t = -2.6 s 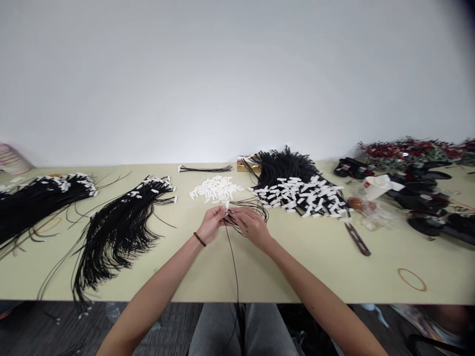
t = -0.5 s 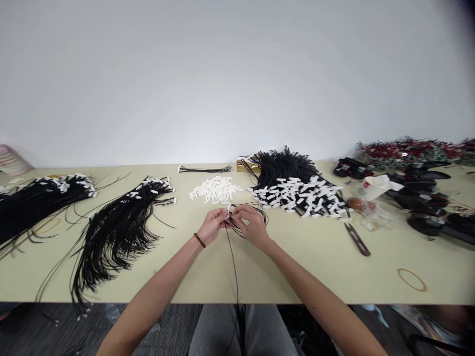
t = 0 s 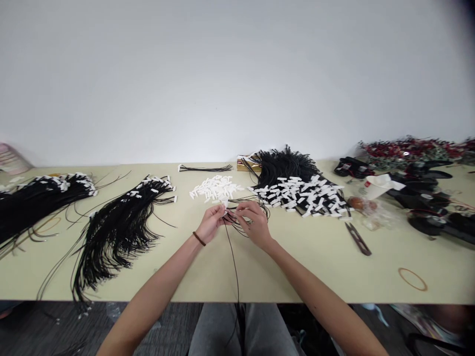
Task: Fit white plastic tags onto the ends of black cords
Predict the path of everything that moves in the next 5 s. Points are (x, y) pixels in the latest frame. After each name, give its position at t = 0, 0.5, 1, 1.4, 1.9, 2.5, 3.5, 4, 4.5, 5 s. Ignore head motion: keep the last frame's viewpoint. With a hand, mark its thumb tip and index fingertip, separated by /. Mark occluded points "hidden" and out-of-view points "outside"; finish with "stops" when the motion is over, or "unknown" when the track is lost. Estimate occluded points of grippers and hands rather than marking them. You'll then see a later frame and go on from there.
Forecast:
black cord bundle with white tags: (238, 216) (238, 215) (238, 216) (238, 216) (238, 216) (238, 217) (236, 208) (230, 204) (236, 210) (236, 212)
left hand: (226, 206)/(229, 213) (228, 208)/(229, 214) (229, 208)/(229, 214) (229, 208)/(229, 214) (229, 208)/(230, 214) (229, 209)/(231, 215) (222, 203)/(225, 208) (213, 199)/(217, 205) (225, 204)/(228, 211) (225, 205)/(227, 212)
right hand: (239, 214)/(236, 218) (237, 214)/(236, 218) (236, 214)/(236, 217) (236, 214)/(237, 218) (237, 213)/(236, 217) (238, 214)/(235, 218) (234, 218)/(226, 214) (264, 194)/(256, 195) (238, 213)/(236, 215) (236, 216)/(235, 219)

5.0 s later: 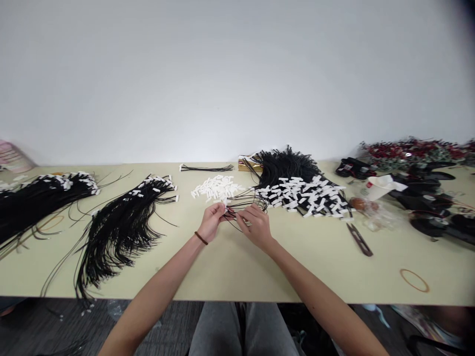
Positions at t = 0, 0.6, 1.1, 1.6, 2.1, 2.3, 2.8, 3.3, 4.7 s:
black cord bundle with white tags: (237, 212) (237, 213) (238, 216) (238, 217) (241, 218) (242, 205) (278, 231) (323, 98) hidden
left hand: (227, 205)/(229, 212) (228, 206)/(229, 212) (230, 208)/(229, 214) (230, 208)/(232, 214) (218, 200)/(218, 198) (208, 195)/(208, 196) (232, 218)/(238, 219) (233, 219)/(239, 217) (154, 207)/(155, 202)
right hand: (238, 215)/(237, 219) (238, 215)/(237, 220) (237, 216)/(235, 218) (239, 212)/(237, 208) (265, 193)/(267, 199) (296, 184)/(294, 194) (377, 213)/(367, 239) (399, 2)/(363, 45) (229, 212)/(227, 214)

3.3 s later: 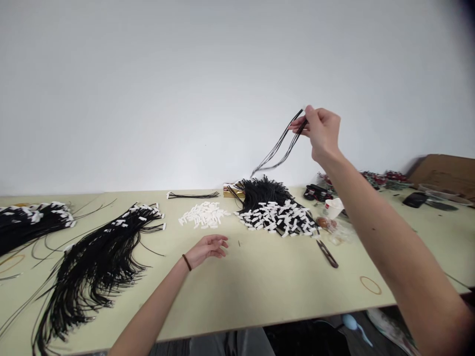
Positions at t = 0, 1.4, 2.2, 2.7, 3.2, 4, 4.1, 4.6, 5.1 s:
black cord bundle with white tags: hidden hidden (216, 271) (243, 293) (239, 290) (231, 301) (232, 304) (230, 306) (232, 301)
left hand: (222, 242)/(228, 240) (142, 235)/(143, 230) (229, 239)/(229, 247) (224, 239)/(225, 239) (219, 242)/(222, 240) (222, 241)/(223, 245) (222, 241)/(224, 246) (223, 243)/(224, 248) (220, 237)/(220, 241)
right hand: (306, 109)/(296, 124) (218, 236)/(216, 239) (232, 221)/(226, 228) (221, 243)/(225, 251) (213, 228)/(211, 226) (227, 234)/(225, 239) (228, 234)/(225, 238) (225, 237)/(224, 241) (223, 245)/(216, 244)

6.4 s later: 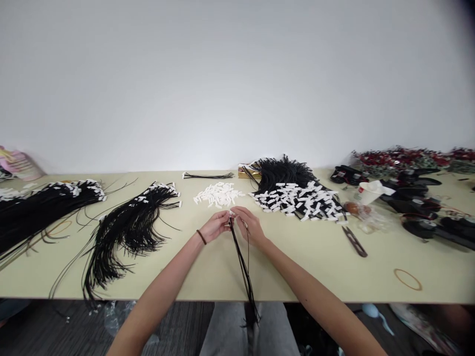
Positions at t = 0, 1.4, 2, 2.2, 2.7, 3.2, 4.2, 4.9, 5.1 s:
black cord bundle with white tags: (245, 269) (241, 260) (240, 260) (240, 260) (241, 264) (242, 268) (241, 267) (238, 257) (238, 256)
small white plastic tag: (232, 214) (227, 208) (226, 208) (227, 208) (233, 210) (239, 214) (236, 213) (227, 208) (225, 206)
left hand: (232, 214)/(233, 218) (228, 210)/(229, 213) (226, 208)/(228, 212) (227, 208)/(229, 212) (232, 212)/(233, 217) (238, 216)/(239, 223) (235, 214)/(235, 221) (227, 209)/(228, 213) (225, 207)/(226, 211)
right hand: (238, 218)/(231, 210) (243, 214)/(239, 211) (240, 219)/(238, 219) (240, 220)/(237, 218) (241, 217)/(240, 219) (244, 216)/(240, 219) (238, 224)/(232, 223) (279, 194)/(275, 188) (252, 209)/(249, 212)

